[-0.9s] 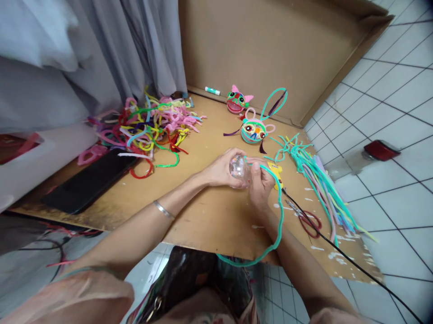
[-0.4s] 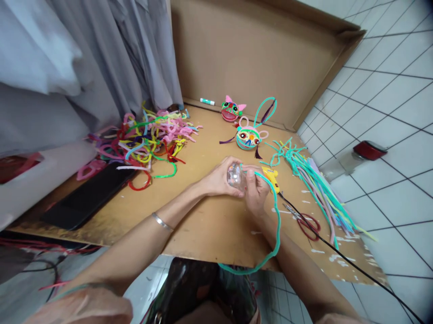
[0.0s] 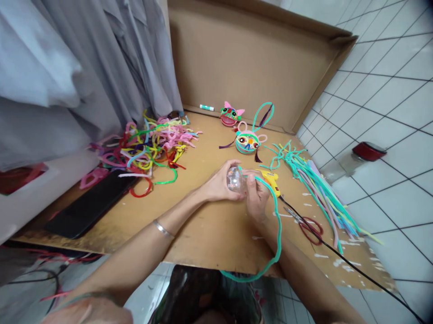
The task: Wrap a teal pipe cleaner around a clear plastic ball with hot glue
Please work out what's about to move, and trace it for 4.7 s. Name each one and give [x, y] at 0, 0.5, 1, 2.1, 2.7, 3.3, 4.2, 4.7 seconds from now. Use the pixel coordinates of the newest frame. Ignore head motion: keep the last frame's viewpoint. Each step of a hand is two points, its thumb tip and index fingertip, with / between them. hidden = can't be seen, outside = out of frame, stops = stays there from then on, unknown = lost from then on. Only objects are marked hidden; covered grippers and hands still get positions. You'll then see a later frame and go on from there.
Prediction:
long teal pipe cleaner: [279, 244] [280, 244] [280, 243] [273, 228] [274, 225] [275, 226] [275, 221] [278, 216]
left hand: [243, 198]/[240, 164] [243, 199]/[242, 160] [243, 198]/[242, 169] [239, 186]/[233, 162] [239, 184]/[232, 161] [239, 184]/[232, 160] [238, 176]/[232, 160] [238, 178]/[232, 160]
right hand: [251, 176]/[241, 177] [250, 177]/[242, 177] [251, 177]/[241, 178] [245, 177]/[247, 166] [240, 177]/[244, 166] [240, 178]/[243, 165] [239, 180]/[243, 160] [238, 182]/[242, 162]

